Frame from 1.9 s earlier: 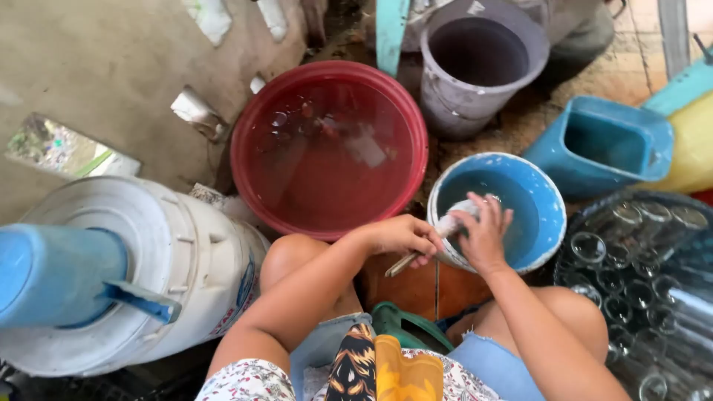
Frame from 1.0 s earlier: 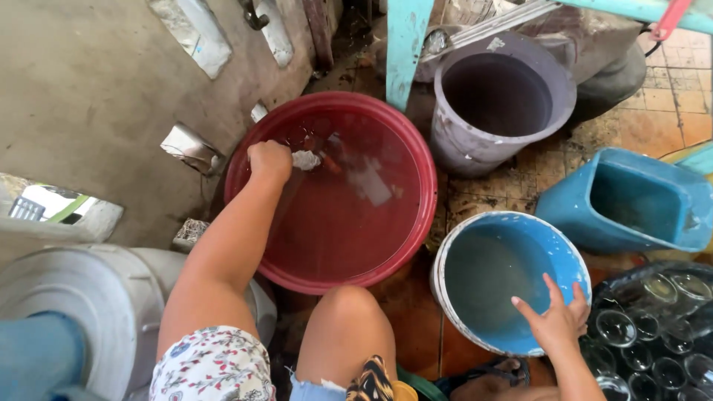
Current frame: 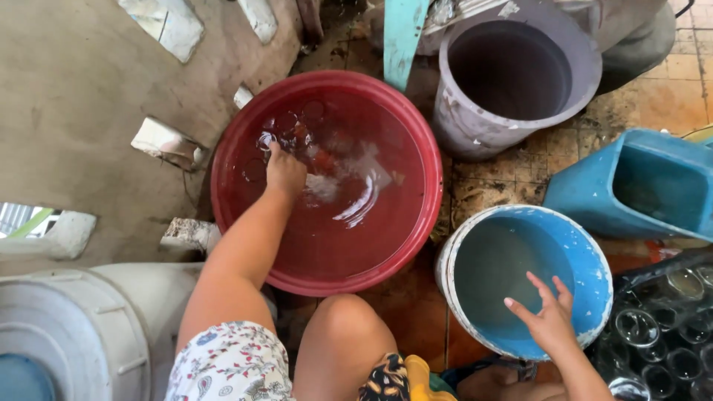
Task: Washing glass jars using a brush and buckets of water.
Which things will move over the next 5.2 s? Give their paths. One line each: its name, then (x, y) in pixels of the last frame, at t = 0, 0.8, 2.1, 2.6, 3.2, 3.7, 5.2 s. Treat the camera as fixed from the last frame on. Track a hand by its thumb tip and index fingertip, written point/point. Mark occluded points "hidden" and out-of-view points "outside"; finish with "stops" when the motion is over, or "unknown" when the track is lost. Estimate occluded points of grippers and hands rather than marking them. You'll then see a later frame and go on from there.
cloth-wrapped bottle brush: (312, 184) (334, 217) (316, 198) (304, 208) (486, 294) (494, 277) (531, 333)
tall clear glass jar: hidden hidden (396, 150) (421, 192) (588, 299) (586, 304) (556, 292)
left hand: (297, 172)/(288, 177) (312, 221)/(303, 214) (289, 234)/(287, 230) (288, 252)/(293, 251) (451, 334)/(449, 322) (465, 320)/(455, 293) (482, 351)/(503, 328)
right hand: (510, 299)/(527, 276) (509, 307)/(523, 283) (389, 178)/(395, 120) (422, 212)/(468, 161) (630, 326)/(601, 328) (609, 318)/(568, 298) (605, 284)/(556, 279)

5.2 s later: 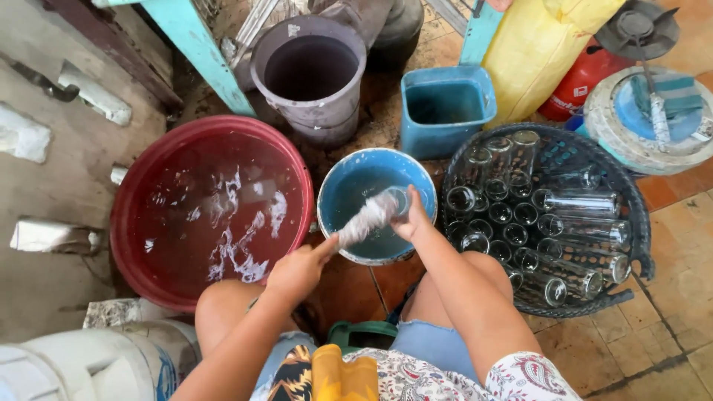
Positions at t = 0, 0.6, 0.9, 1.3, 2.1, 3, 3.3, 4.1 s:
cloth-wrapped bottle brush: (354, 229) (336, 217) (353, 226) (366, 223) (368, 208) (350, 187) (353, 228) (371, 232)
tall clear glass jar: (393, 204) (391, 190) (402, 191) (395, 204) (399, 195) (399, 192) (404, 186) (402, 200)
left hand: (326, 257)/(338, 236) (328, 231)/(334, 222) (336, 252)/(341, 234) (341, 255)/(356, 232) (344, 240)/(357, 214) (335, 212)/(341, 192) (343, 232)/(343, 233) (341, 261)/(352, 240)
right hand: (411, 180)/(395, 196) (398, 191)/(393, 181) (423, 176)/(408, 179) (416, 178)/(408, 185) (414, 181)/(398, 193) (421, 180)/(394, 181) (424, 176)/(398, 180) (411, 182)/(393, 182)

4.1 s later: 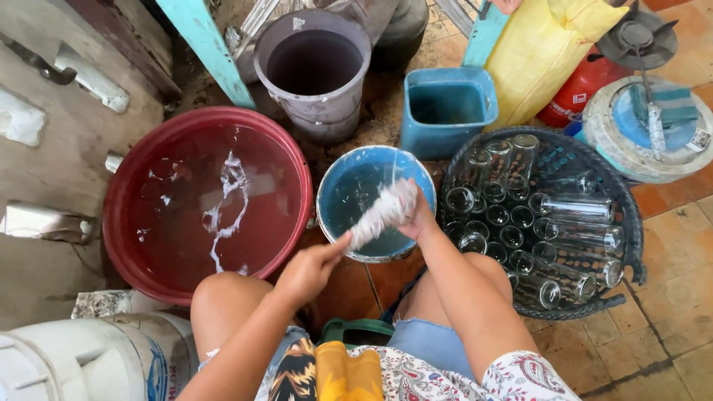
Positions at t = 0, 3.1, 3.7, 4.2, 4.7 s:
cloth-wrapped bottle brush: (369, 226) hidden (348, 177) (347, 212) (360, 231)
tall clear glass jar: (400, 197) (399, 216) (385, 207) (402, 196) (391, 203)
right hand: (410, 179)/(392, 178) (414, 180)/(386, 193) (402, 188)/(383, 198) (420, 181)/(400, 185) (410, 181)/(380, 197)

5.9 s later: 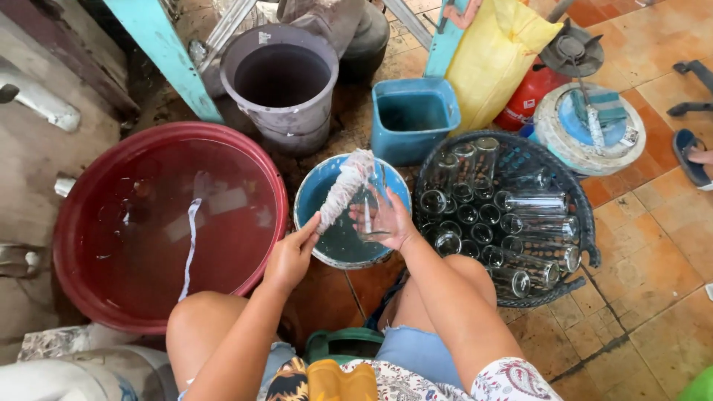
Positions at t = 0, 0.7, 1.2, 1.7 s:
cloth-wrapped bottle brush: (335, 204) (347, 218) (345, 205) (343, 206)
left hand: (315, 240)/(320, 218) (321, 258)/(328, 234) (323, 247)/(327, 223) (324, 247)/(327, 223)

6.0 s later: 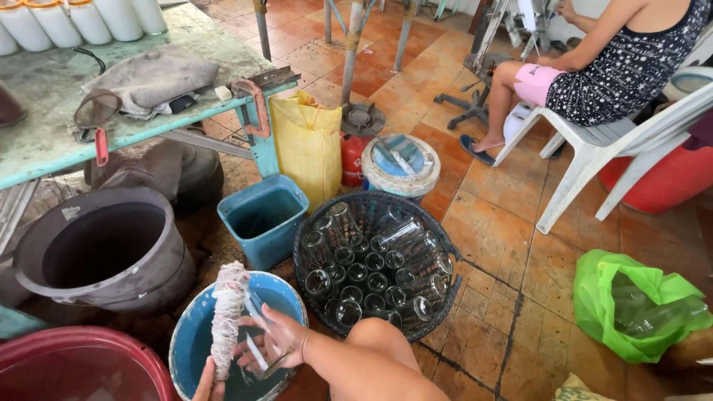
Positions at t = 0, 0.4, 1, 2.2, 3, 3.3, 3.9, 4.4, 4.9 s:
cloth-wrapped bottle brush: (225, 332) (264, 358) (253, 355) (233, 369) (211, 344) (217, 352) (263, 339) (253, 339) (264, 342)
tall clear glass jar: (255, 340) (266, 297) (261, 295) (264, 304) (242, 329) (243, 326) (271, 301) (268, 302) (273, 291)
left hand: (221, 389)/(220, 361) outside/(241, 378) outside/(231, 380) (221, 387)/(222, 384) (180, 352)/(186, 351) (196, 379)/(188, 372) outside/(250, 380) outside/(229, 376) outside/(253, 387)
right hand: (262, 302)/(235, 322) (279, 282)/(259, 291) (276, 286)/(254, 301) (252, 329)/(260, 286) (253, 349)/(242, 305) (245, 345)/(245, 299) (293, 267)/(265, 280) (280, 270)/(278, 269) (297, 263)/(263, 266)

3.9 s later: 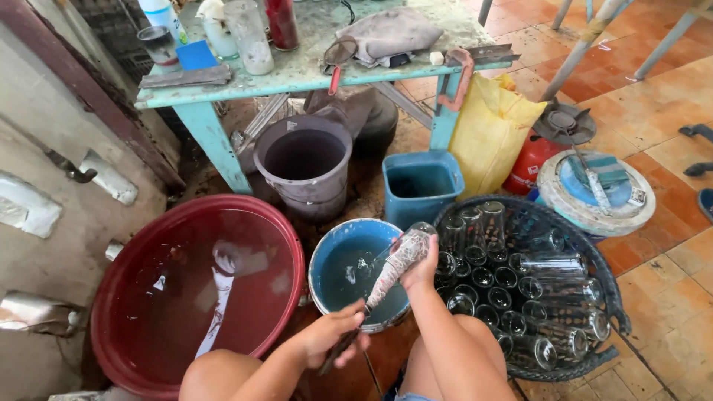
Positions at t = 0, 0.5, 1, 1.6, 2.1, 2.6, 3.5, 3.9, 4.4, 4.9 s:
cloth-wrapped bottle brush: (387, 278) (378, 274) (385, 282) (298, 287) (293, 279) (317, 288) (359, 271) (369, 282) (358, 268) (368, 277)
tall clear glass jar: (403, 254) (401, 253) (410, 245) (389, 264) (361, 295) (368, 280) (378, 263) (386, 259) (381, 260) (388, 256)
left hand: (362, 319)/(364, 304) (341, 316)/(351, 291) (363, 325)/(363, 311) (265, 317)/(271, 302) (260, 314)/(265, 302) (271, 318)/(282, 304) (318, 285)/(341, 275) (346, 319)/(351, 312) (307, 292)/(325, 275) (332, 317)/(339, 300)
right hand: (434, 235)/(405, 234) (423, 231)/(420, 231) (443, 232)/(411, 221) (391, 243)/(416, 246) (380, 264)/(384, 282) (389, 258)/(376, 278) (394, 240)/(394, 259) (409, 241)/(384, 242) (401, 237)/(386, 244) (410, 240)/(381, 239)

